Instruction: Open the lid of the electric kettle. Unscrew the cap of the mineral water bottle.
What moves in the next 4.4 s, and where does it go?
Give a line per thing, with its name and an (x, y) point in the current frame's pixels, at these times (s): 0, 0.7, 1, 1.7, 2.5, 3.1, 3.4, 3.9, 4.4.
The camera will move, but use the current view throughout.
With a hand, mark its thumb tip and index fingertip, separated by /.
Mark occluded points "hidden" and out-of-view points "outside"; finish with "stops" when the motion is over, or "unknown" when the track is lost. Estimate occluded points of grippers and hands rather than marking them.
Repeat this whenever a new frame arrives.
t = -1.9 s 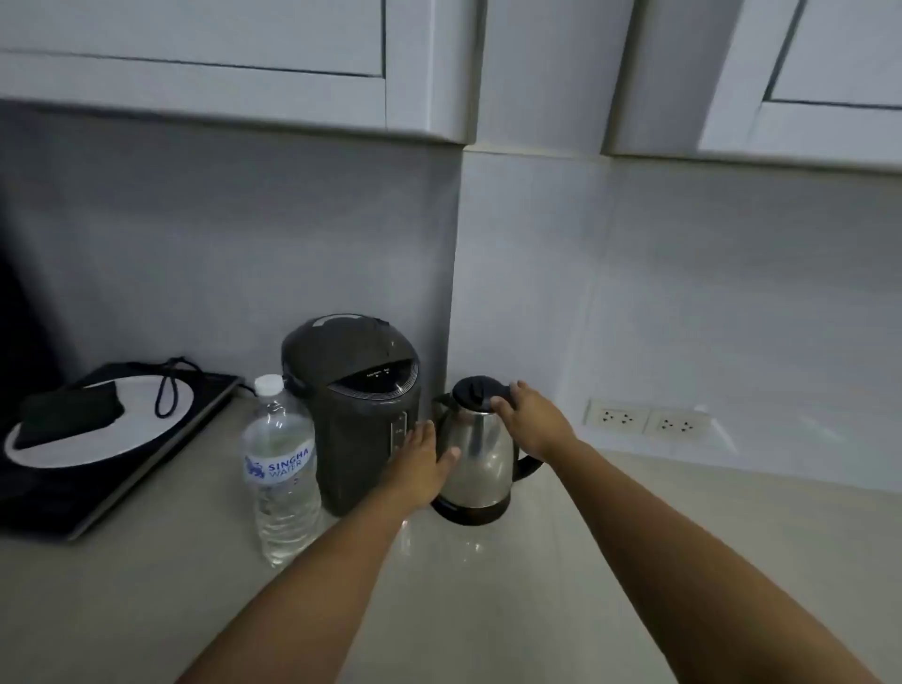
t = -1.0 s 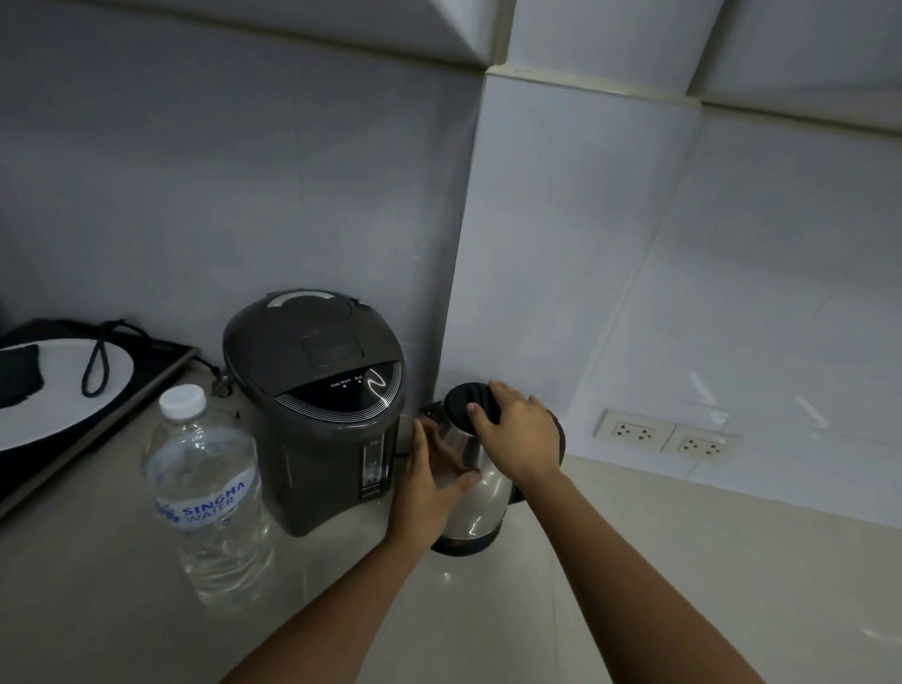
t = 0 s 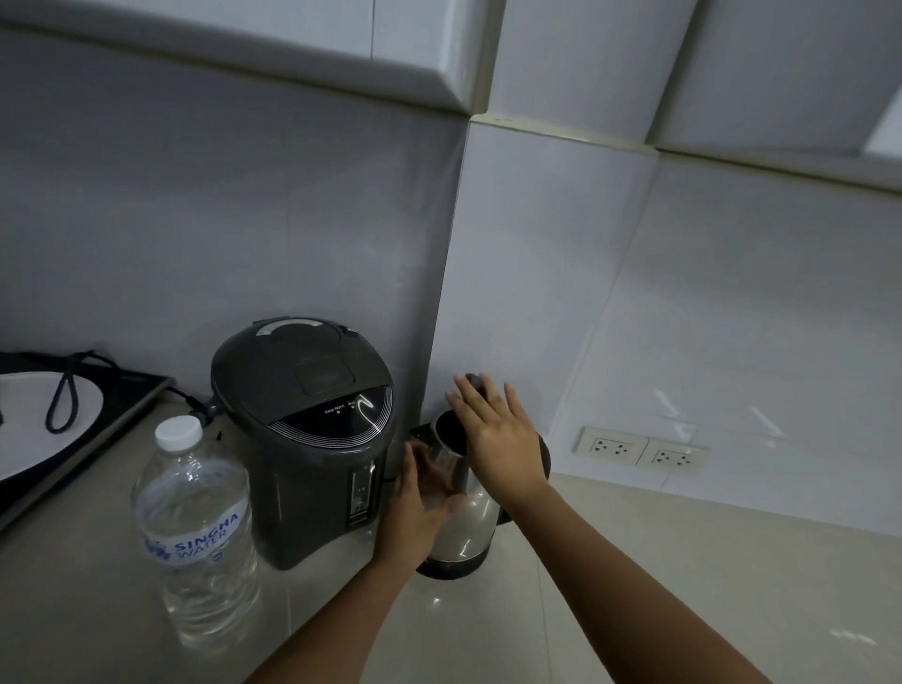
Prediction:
stainless steel electric kettle: (461, 498) (464, 496) (463, 495) (464, 491) (478, 665) (471, 666) (461, 662) stops
left hand: (468, 494)/(409, 440) (468, 497)/(405, 440) (467, 499)/(401, 436) (470, 498)/(427, 438) outside/(423, 591) outside/(412, 598) (365, 668)/(315, 587) (194, 587)/(113, 514) (218, 562)/(182, 525)
right hand: (469, 449)/(455, 401) (521, 426)/(574, 393) (549, 458)/(597, 428) (520, 484)/(536, 433) (539, 657)/(584, 580) (541, 673)/(599, 611) outside/(541, 616) (251, 498)/(278, 452) (162, 441)/(197, 414)

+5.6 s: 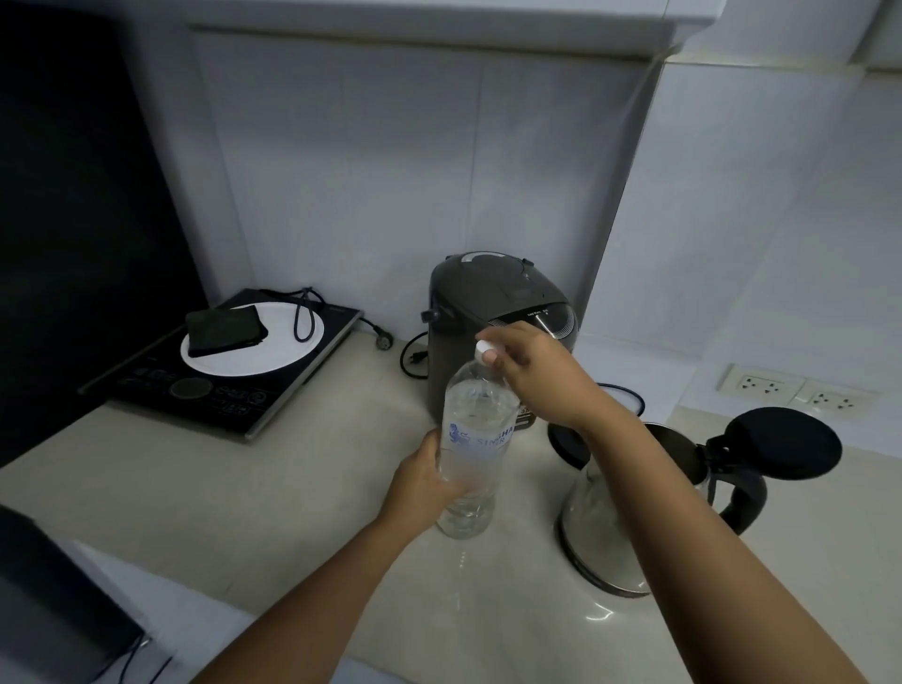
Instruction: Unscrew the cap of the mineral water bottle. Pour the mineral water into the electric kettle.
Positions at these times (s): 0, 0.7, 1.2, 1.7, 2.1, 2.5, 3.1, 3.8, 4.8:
stainless steel electric kettle: (627, 512) (627, 512) (627, 512) (627, 512) (627, 512) (627, 512) (627, 512) (627, 512) (647, 519)
clear plastic water bottle: (474, 444) (473, 447) (475, 444) (475, 441) (477, 434) (477, 436) (553, 464) (761, 575) (832, 616)
white bottle cap: (485, 350) (484, 355) (516, 353) (505, 526) (509, 537) hidden hidden (527, 564) (527, 564)
left hand: (484, 486)/(458, 438) (482, 486)/(458, 441) (482, 485)/(457, 440) (481, 486)/(456, 439) (484, 476)/(456, 417) (495, 429)/(470, 376) (584, 462)/(552, 385) (694, 494)/(641, 446) (688, 535)/(590, 450)
right hand: (485, 349)/(475, 340) (481, 353)/(460, 351) (517, 361)/(508, 339) (499, 534)/(504, 516) (489, 539)/(513, 507) (434, 482)/(479, 441) (499, 497)/(562, 475) (739, 631)/(807, 579) (838, 667)/(857, 549)

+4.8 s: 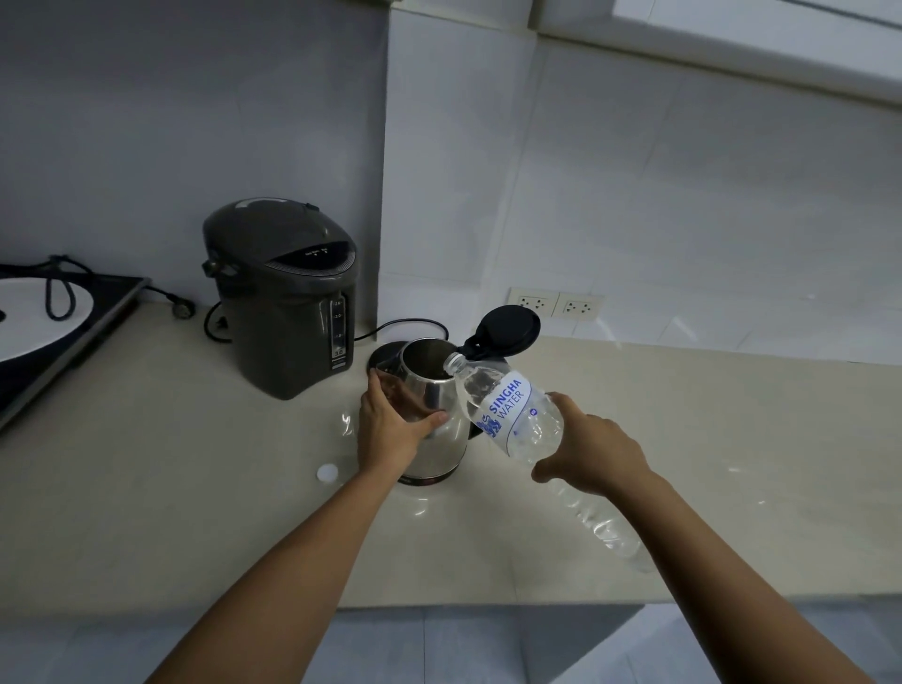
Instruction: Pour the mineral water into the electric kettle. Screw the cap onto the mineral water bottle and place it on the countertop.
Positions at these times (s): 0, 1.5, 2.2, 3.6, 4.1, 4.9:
clear plastic water bottle: (543, 444) (550, 432) (551, 428) (553, 437) (526, 455) (328, 411)
white bottle cap: (327, 474) (327, 474) (327, 474) (327, 474) (296, 444) (241, 391)
left hand: (450, 414)/(377, 368) (446, 421)/(376, 374) (446, 423)/(377, 375) (442, 426)/(379, 375) (416, 443)/(376, 388) (250, 405)/(252, 383)
right hand: (532, 470)/(547, 392) (544, 458)/(547, 378) (547, 455)/(548, 377) (542, 464)/(548, 383) (499, 487)/(530, 419) (303, 452)/(339, 388)

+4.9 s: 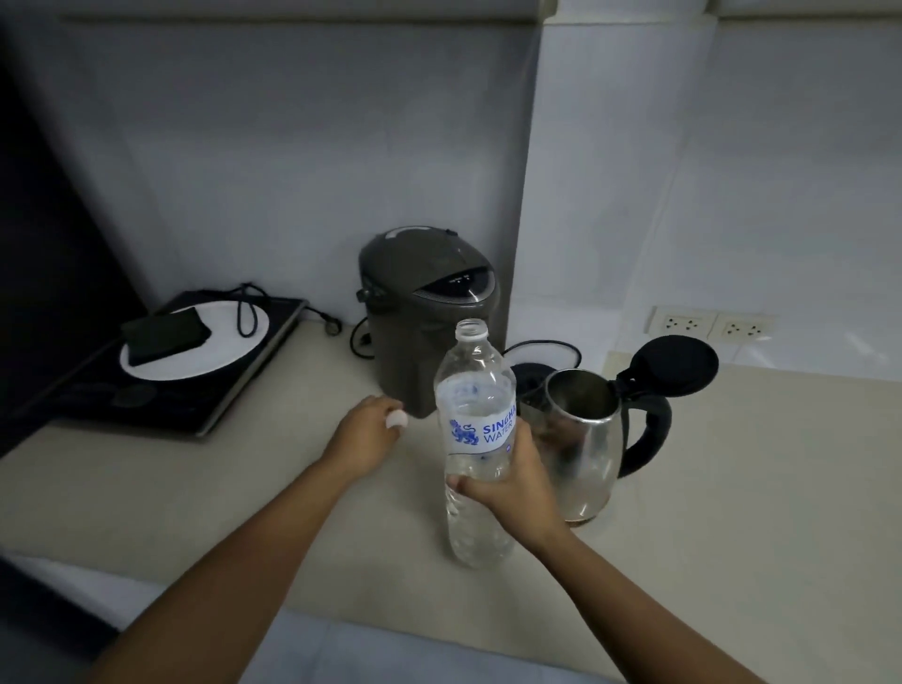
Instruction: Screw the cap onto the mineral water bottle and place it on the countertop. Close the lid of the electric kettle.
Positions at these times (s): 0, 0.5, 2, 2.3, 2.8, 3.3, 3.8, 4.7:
clear plastic water bottle: (478, 447) (410, 396) (405, 395) (404, 392) (404, 393) (404, 393) (403, 395) (398, 387)
white bottle cap: (396, 419) (343, 330) (393, 300) stops
left hand: (400, 429)/(400, 407) (348, 339)/(349, 320) (391, 303)/(415, 293) (405, 307)/(397, 290) (409, 307)/(400, 285) (393, 306)/(402, 288) (431, 337)/(434, 303) (595, 454)/(540, 406)
right hand: (454, 487)/(489, 424) (377, 419)/(415, 379) (375, 392)/(413, 337) (374, 391)/(411, 337) (375, 391)/(410, 338) (373, 394)/(409, 339) (480, 405)/(513, 352) (683, 405)/(693, 362)

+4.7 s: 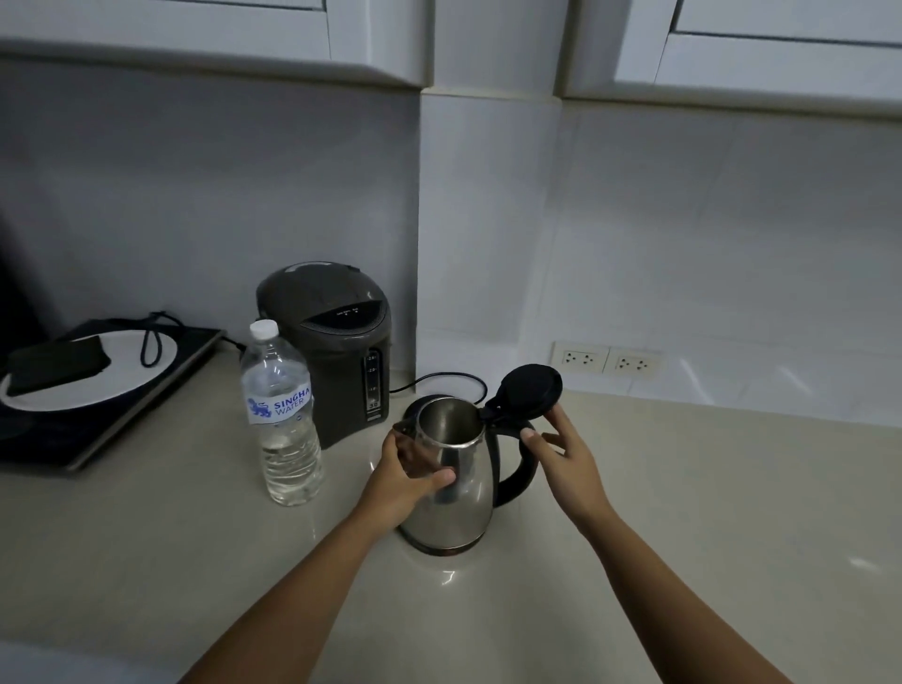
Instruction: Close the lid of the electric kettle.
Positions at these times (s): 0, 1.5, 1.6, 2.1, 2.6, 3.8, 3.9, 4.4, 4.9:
stainless steel electric kettle: (451, 477) (448, 478) (447, 479) (448, 478) (450, 477) (452, 388) (449, 389) stops
left hand: (455, 477)/(415, 432) (443, 482)/(414, 441) (442, 483)/(415, 446) (442, 484)/(411, 441) (442, 485)/(417, 446) (451, 371)/(428, 358) (451, 373)/(428, 362) (436, 379)/(416, 351) (435, 378)/(418, 351)
right hand: (527, 429)/(540, 389) (453, 410)/(442, 392) (450, 415)/(438, 398) (445, 427)/(440, 411) (500, 434)/(524, 404) (478, 346)/(503, 325) (478, 349)/(501, 328) (470, 355)/(497, 337) (507, 335)/(504, 348)

